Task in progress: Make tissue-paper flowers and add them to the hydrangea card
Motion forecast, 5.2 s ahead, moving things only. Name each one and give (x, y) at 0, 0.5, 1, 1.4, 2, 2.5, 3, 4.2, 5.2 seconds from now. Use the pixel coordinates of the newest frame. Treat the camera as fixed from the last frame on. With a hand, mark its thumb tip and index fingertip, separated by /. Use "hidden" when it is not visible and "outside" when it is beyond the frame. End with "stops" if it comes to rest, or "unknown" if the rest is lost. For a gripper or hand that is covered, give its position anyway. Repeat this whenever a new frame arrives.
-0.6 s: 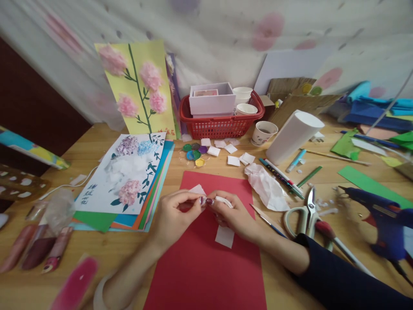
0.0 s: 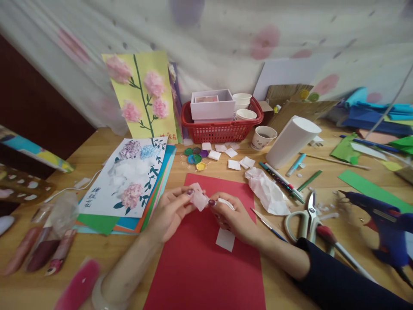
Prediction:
pink translucent plastic piece: (79, 287) (79, 287) (79, 287) (79, 287) (79, 287) (79, 287) (79, 287) (90, 281) (63, 188)
bunch of white tissue squares: (226, 203) (227, 211) (229, 219) (233, 225) (233, 222) (229, 203) (247, 210) (233, 212) (233, 214)
thin white tissue square: (199, 199) (131, 168) hidden hidden hidden hidden hidden hidden hidden
white layered tissue square: (225, 239) (225, 239) (225, 239) (225, 239) (220, 230) (212, 210) (214, 204) (217, 207) (215, 209)
left hand: (195, 192)/(195, 191) (145, 172)/(148, 167) (125, 175)/(135, 170) (206, 243)/(213, 219) (202, 245)/(200, 207) (207, 223)/(204, 199) (207, 204)/(206, 206) outside (33, 191)/(12, 211)
right hand: (209, 202)/(211, 209) (208, 226)/(211, 221) (220, 223)/(221, 229) (226, 236)/(224, 238) (219, 235)/(218, 225) (208, 202)/(217, 207) (226, 200)/(234, 209) (214, 207)/(223, 217) (213, 210)/(218, 218)

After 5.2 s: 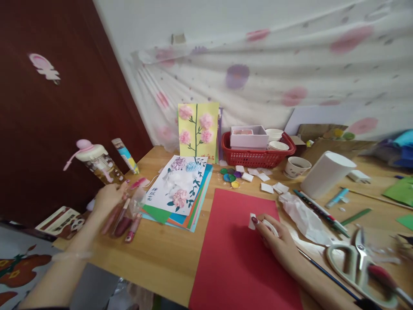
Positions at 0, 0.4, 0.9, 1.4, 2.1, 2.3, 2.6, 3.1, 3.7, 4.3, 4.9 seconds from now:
thin white tissue square: hidden hidden hidden hidden hidden hidden hidden hidden hidden (234, 204) (240, 210)
left hand: (135, 180)/(126, 190) (250, 225)/(252, 209) (245, 217)/(241, 218) (247, 224)/(237, 223) (238, 215)/(241, 209) (242, 219)/(240, 208) (234, 211)/(234, 205) (243, 220)/(251, 220) (244, 222)/(249, 219) (228, 208)/(232, 214) (242, 222)/(251, 218)
right hand: (252, 219)/(255, 231) (255, 215)/(255, 227) (250, 216)/(244, 225) (250, 220)/(248, 228) (252, 216)/(250, 225) (252, 216)/(251, 226) (254, 218)/(255, 230) (254, 220)/(251, 226) (253, 219)/(248, 226) (256, 217)/(256, 226) (255, 220)/(248, 228)

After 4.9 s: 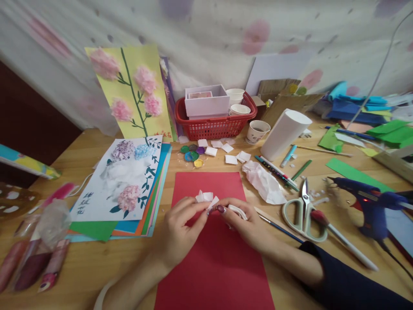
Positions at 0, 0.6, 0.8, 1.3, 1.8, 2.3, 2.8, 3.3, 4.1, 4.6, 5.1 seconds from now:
bunch of white tissue squares: (237, 212) (235, 211) (238, 208) (238, 212) (241, 209) (241, 208) (237, 218) (232, 218) (239, 208) (230, 206) (229, 212)
white layered tissue square: (210, 202) (210, 207) (213, 208) (211, 207) (215, 206) (216, 206) (214, 209) (217, 224) hidden hidden hidden
thin white tissue square: (202, 197) (201, 201) (199, 193) (202, 208) (204, 201) (198, 192) (198, 192) (195, 194) (187, 210) hidden hidden
thin white tissue square: hidden hidden hidden (218, 220) (219, 226) (219, 226) (219, 226) (220, 231) hidden hidden hidden
left hand: (205, 211)/(214, 204) (212, 218)/(208, 220) (202, 205)/(203, 202) (207, 211)/(198, 192) (206, 205)/(205, 203) (206, 214)/(211, 209) (204, 211)/(207, 214) (188, 194)/(187, 189) (183, 201)/(183, 201) (188, 191)/(188, 190) (215, 215)/(218, 211)
right hand: (218, 207)/(212, 215) (218, 210)/(219, 205) (220, 203)/(222, 211) (217, 210)/(216, 211) (220, 204)/(221, 211) (220, 203)/(223, 209) (220, 216)/(219, 219) (226, 225)/(227, 231) (227, 191)/(223, 202) (225, 189)/(219, 190) (224, 192)/(215, 192)

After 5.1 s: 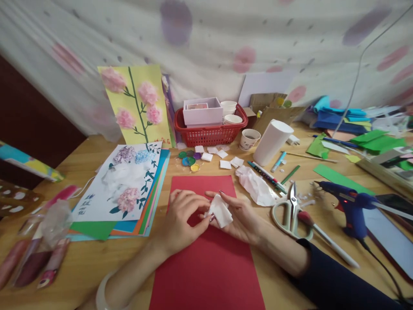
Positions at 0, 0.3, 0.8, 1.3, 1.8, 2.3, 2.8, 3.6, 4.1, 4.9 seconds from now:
bunch of white tissue squares: (221, 211) (225, 208) (227, 209) (224, 215) (225, 215) (228, 211) (229, 205) (224, 221) (227, 216) (227, 216)
white layered tissue square: hidden (203, 203) (206, 212) (205, 215) (207, 215) (208, 210) (189, 194) (207, 221) (206, 212) (209, 210)
thin white tissue square: hidden hidden hidden hidden hidden hidden (207, 190) (200, 186) stops
left hand: (208, 214)/(210, 210) (203, 205)/(196, 211) (212, 225)/(199, 224) (215, 228)/(201, 226) (218, 233)/(200, 228) (201, 209)/(203, 217) (196, 197)/(186, 206) (219, 238)/(198, 230) (203, 211)/(211, 212) (203, 212)/(212, 207)
right hand: (217, 193)/(208, 193) (220, 193)/(215, 190) (210, 209)/(214, 218) (208, 216)/(211, 224) (208, 215)/(210, 224) (215, 212)/(215, 218) (214, 203)/(217, 200) (210, 221)/(212, 231) (214, 215)/(208, 222) (212, 212)/(206, 218)

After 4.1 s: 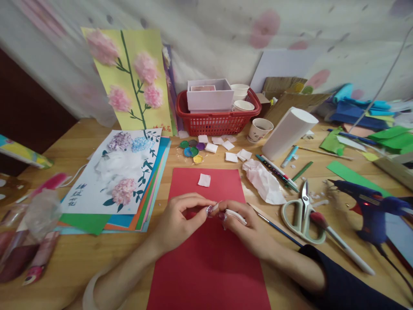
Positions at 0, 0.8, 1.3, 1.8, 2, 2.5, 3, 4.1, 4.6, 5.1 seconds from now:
white layered tissue square: (212, 210) (215, 209) (215, 208) (215, 209) (214, 209) (215, 208) (214, 208) (209, 202) (210, 211) (203, 214)
thin white tissue square: hidden hidden hidden hidden hidden hidden hidden (192, 187) (207, 213) (106, 162)
left hand: (208, 209)/(217, 211) (208, 211)/(219, 205) (208, 211)/(218, 208) (209, 212)/(219, 207) (208, 212)/(218, 208) (206, 211)/(213, 211) (205, 211)/(211, 213) (184, 184)/(187, 188) (212, 205)/(208, 206) (116, 160)/(117, 156)
right hand: (221, 215)/(213, 222) (219, 211)/(211, 217) (218, 211)/(211, 218) (218, 211)/(209, 217) (217, 210)/(209, 217) (218, 210)/(214, 218) (217, 211)/(215, 219) (222, 214)/(221, 218) (218, 209)/(215, 214) (220, 204)/(215, 210)

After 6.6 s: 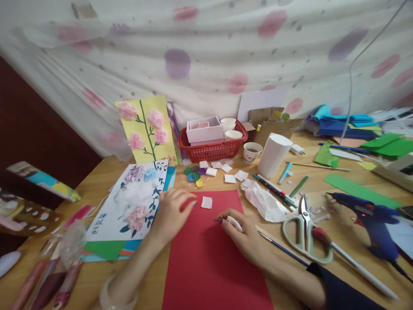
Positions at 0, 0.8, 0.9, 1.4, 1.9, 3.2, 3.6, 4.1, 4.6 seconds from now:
bunch of white tissue squares: (234, 224) (233, 224) (234, 225) (234, 225) (234, 223) (232, 237) (235, 230) (232, 223) (228, 220)
thin white tissue square: (206, 202) (208, 202) (208, 203) (208, 203) (210, 203) (188, 199) hidden hidden hidden
left hand: (190, 201)/(195, 199) (206, 208)/(212, 205) (207, 208)/(213, 206) (207, 208)/(212, 206) (201, 204)/(206, 203) (179, 198)/(179, 198) (126, 191)/(128, 188) (236, 239)/(233, 230) (226, 229)/(226, 235)
right hand: (222, 220)/(217, 225) (220, 220)/(217, 226) (220, 220)/(218, 228) (220, 221)/(218, 228) (221, 218)/(215, 224) (221, 219)/(216, 234) (227, 208)/(219, 226) (230, 201)/(219, 203) (226, 206)/(217, 204)

